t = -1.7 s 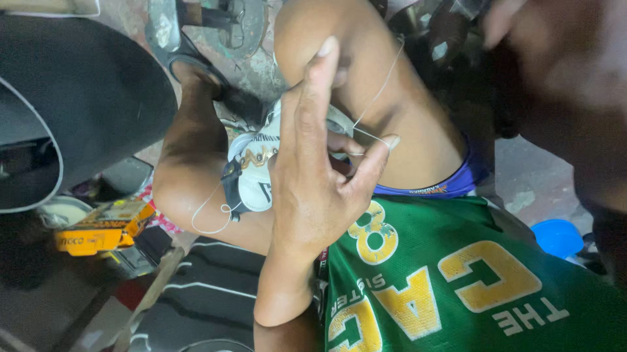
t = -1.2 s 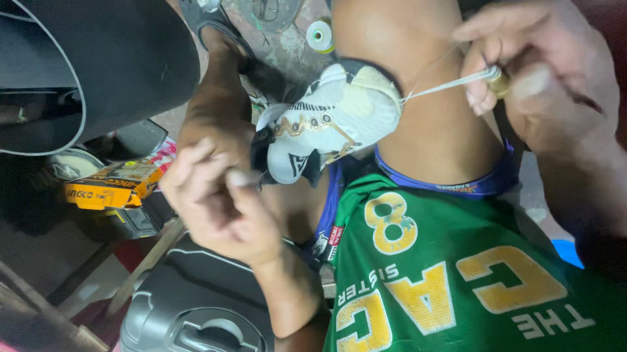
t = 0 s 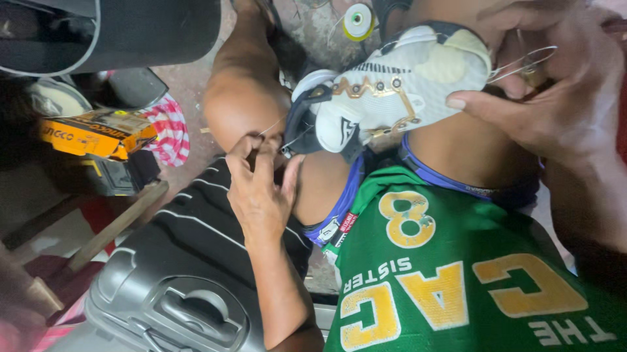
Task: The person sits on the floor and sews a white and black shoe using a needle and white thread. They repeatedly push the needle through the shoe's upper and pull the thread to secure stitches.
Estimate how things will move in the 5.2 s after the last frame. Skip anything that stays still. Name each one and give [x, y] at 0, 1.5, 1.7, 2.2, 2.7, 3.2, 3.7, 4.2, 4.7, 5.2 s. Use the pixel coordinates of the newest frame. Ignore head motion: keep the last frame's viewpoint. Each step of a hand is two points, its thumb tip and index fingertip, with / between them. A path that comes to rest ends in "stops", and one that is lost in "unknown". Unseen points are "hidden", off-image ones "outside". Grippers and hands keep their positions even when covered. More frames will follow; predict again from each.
white and black sneaker: [392, 96] [390, 94] [388, 97] [375, 102] [358, 109] [365, 108] [372, 103] [361, 107] [340, 121] [334, 118]
brass-handled sewing awl: [531, 72] [529, 74] [524, 78] [507, 79] [525, 80] [606, 48] [505, 77] [568, 38] [610, 40] [464, 126]
white thread: [517, 66] [503, 71] [487, 79] [258, 145] [262, 142] [481, 92] [514, 37] [274, 130] [436, 20] [436, 20]
left hand: [303, 160]/[278, 137] [322, 130]/[311, 113] [335, 142]/[321, 139] [317, 137]/[294, 162] [318, 134]/[303, 157] [332, 146]/[323, 126] [336, 144]/[323, 144] [310, 140]/[344, 106] [258, 106]/[335, 86] [260, 108]/[330, 81]
right hand: [455, 94]/[479, 36] [458, 87]/[491, 31] [446, 91]/[484, 38] [440, 116]/[469, 31] [452, 140]/[484, 25] [561, 64]/[559, 78] [448, 81]/[469, 89] [558, 13]/[528, 43] [620, 21]/[574, 12] [457, 138]/[443, 114]

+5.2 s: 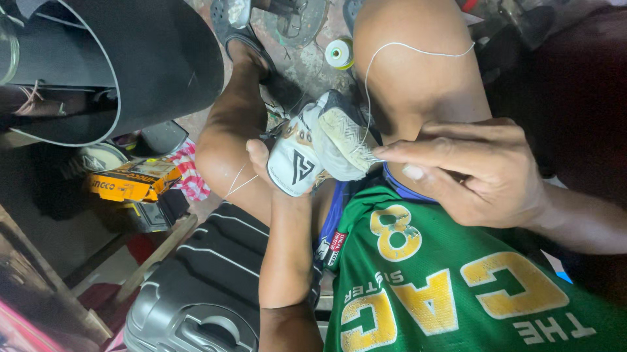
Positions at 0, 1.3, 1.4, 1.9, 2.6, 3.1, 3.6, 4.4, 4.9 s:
white and black sneaker: [318, 142] [325, 130] [321, 128] [316, 129] [311, 125] [316, 123] [315, 129] [308, 136] [322, 122]
brass-handled sewing awl: [402, 159] [434, 110] [430, 112] [410, 108] hidden hidden [452, 113] stops
white thread: [384, 49] [384, 49] [384, 49] [384, 49] [384, 49] [384, 49] [183, 226] [255, 198] [222, 195]
left hand: [246, 145]/[310, 109] [307, 162]/[318, 121] [304, 162]/[316, 117] [305, 159]/[320, 107] [309, 159]/[323, 107] [310, 148]/[324, 123] [198, 219]/[211, 227] [298, 170]/[288, 169] [301, 160]/[297, 156]
right hand: [407, 165]/[387, 147] [451, 118]/[420, 104] [447, 123]/[419, 109] [436, 126]/[409, 102] [411, 112]/[398, 96] [390, 117]/[400, 109] [283, 211]/[257, 174] [322, 167]/[313, 154] [316, 188]/[296, 168]

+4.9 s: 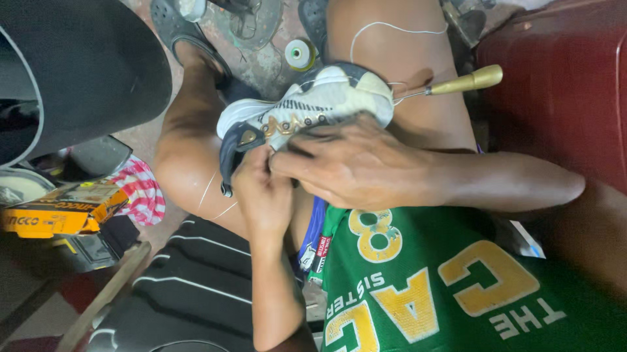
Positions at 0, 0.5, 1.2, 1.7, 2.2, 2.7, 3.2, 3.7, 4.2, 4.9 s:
white and black sneaker: [306, 115] [310, 119] [302, 125] [300, 124] [295, 123] [304, 116] [326, 98] [305, 113] [311, 110] [323, 108]
brass-handled sewing awl: [456, 84] [466, 82] [428, 83] [414, 84] [407, 74] [419, 80] [426, 90] [435, 94] [503, 82] [469, 91]
white thread: [211, 196] [223, 186] [217, 191] [216, 185] [387, 23] [387, 23] [387, 23] [393, 34] [428, 98] [421, 100]
left hand: [282, 159]/[277, 155] [307, 158]/[307, 127] [304, 155]/[304, 126] [304, 155]/[303, 125] [304, 159]/[302, 126] [299, 141]/[304, 119] [372, 128]/[371, 108] [404, 108]/[403, 90] [408, 116]/[405, 77] [429, 92]/[424, 79]
right hand: [308, 185]/[285, 164] [450, 99]/[438, 66] [442, 101]/[420, 89] [441, 108]/[413, 94] [426, 106]/[416, 90] [409, 100]/[455, 81] [452, 93]/[437, 85] [442, 99]/[429, 98] [516, 87]/[514, 84] [482, 102]/[492, 92]

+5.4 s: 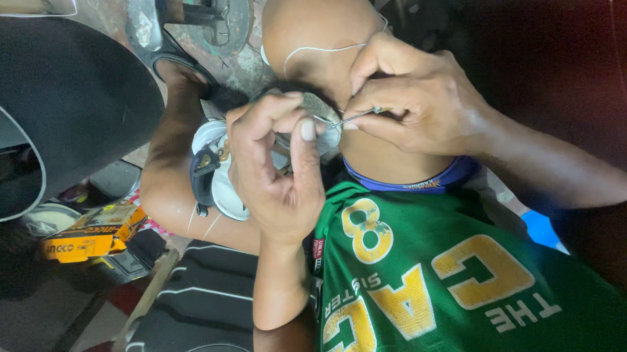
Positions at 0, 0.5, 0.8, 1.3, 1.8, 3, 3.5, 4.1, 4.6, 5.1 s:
white and black sneaker: [223, 161] [240, 161] [240, 161] [240, 161] [240, 161] [236, 181] [239, 174] [266, 151] [275, 142] [267, 146]
brass-handled sewing awl: [370, 111] [438, 90] [399, 112] [401, 113] [403, 114] [369, 115] [371, 116] [374, 115] [414, 100] [393, 109]
white thread: [328, 122] [373, 131] [345, 145] [354, 126] [361, 129] [212, 242] [193, 217] [165, 227] [174, 217] [355, 123]
left hand: [307, 117]/[294, 105] [340, 145]/[324, 89] [372, 152]/[346, 64] [382, 147]/[298, 57] [266, 201]/[227, 178] [219, 234]/[211, 266] [118, 242]/[115, 240] [236, 190]/[227, 199] [238, 188]/[224, 204] [246, 186]/[230, 195]
right hand: [354, 132]/[351, 111] [427, 136]/[428, 133] [364, 154]/[364, 128] [477, 82]/[469, 54] [402, 137]/[372, 91] [331, 154]/[323, 97] [335, 143]/[328, 89] [335, 149]/[329, 87] [389, 165]/[364, 54] [363, 131]/[366, 108]

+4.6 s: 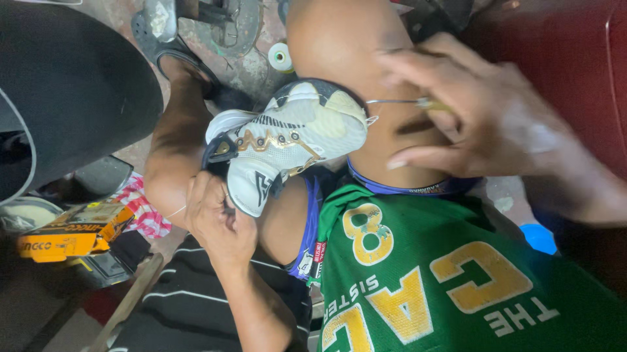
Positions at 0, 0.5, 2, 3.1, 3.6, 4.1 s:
white and black sneaker: [286, 140] [279, 143] [284, 138] [195, 173] [208, 173] [212, 170]
brass-handled sewing awl: [427, 104] [407, 111] [437, 53] hidden hidden hidden
white thread: [176, 211] [369, 123] [403, 85] [186, 204] stops
left hand: [244, 184]/[229, 200] [253, 182]/[237, 191] [256, 170]/[254, 124] [138, 191]/[186, 122] [158, 183]/[200, 123] [175, 189]/[206, 130]
right hand: [399, 166]/[382, 58] [376, 131]/[381, 109] [463, 10]/[438, 26] [263, 150]/[257, 151] [257, 149]/[249, 143] [292, 168]/[296, 165]

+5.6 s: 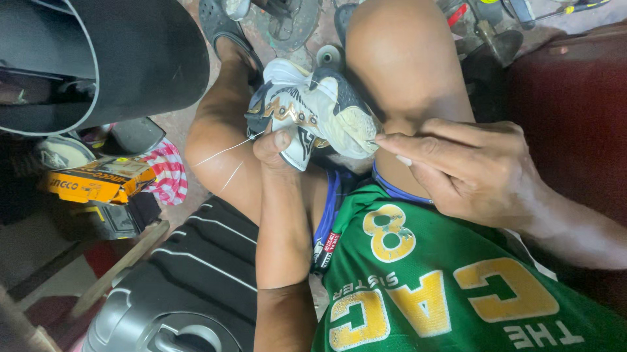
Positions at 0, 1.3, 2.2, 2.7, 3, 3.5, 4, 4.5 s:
white and black sneaker: [312, 112] [309, 122] [309, 122] [308, 117] [311, 112] [327, 117] [328, 114] [325, 118]
brass-handled sewing awl: [392, 149] [404, 110] [420, 112] [518, 64] stops
white thread: [227, 152] [227, 152] [227, 152] [227, 152] [214, 167] [266, 155] [178, 218] [227, 179]
left hand: [283, 137]/[294, 84] [301, 163]/[316, 103] [306, 157]/[326, 107] [268, 121]/[310, 104] [285, 163]/[282, 145] [184, 213]/[154, 203] [75, 302]/[90, 295] [305, 165]/[289, 148]
right hand: [414, 151]/[385, 134] [450, 131]/[418, 104] [419, 122]/[412, 109] [300, 220]/[291, 146] [332, 161]/[314, 127] [369, 129]/[364, 101] [379, 120]/[376, 91] [366, 134]/[354, 106]

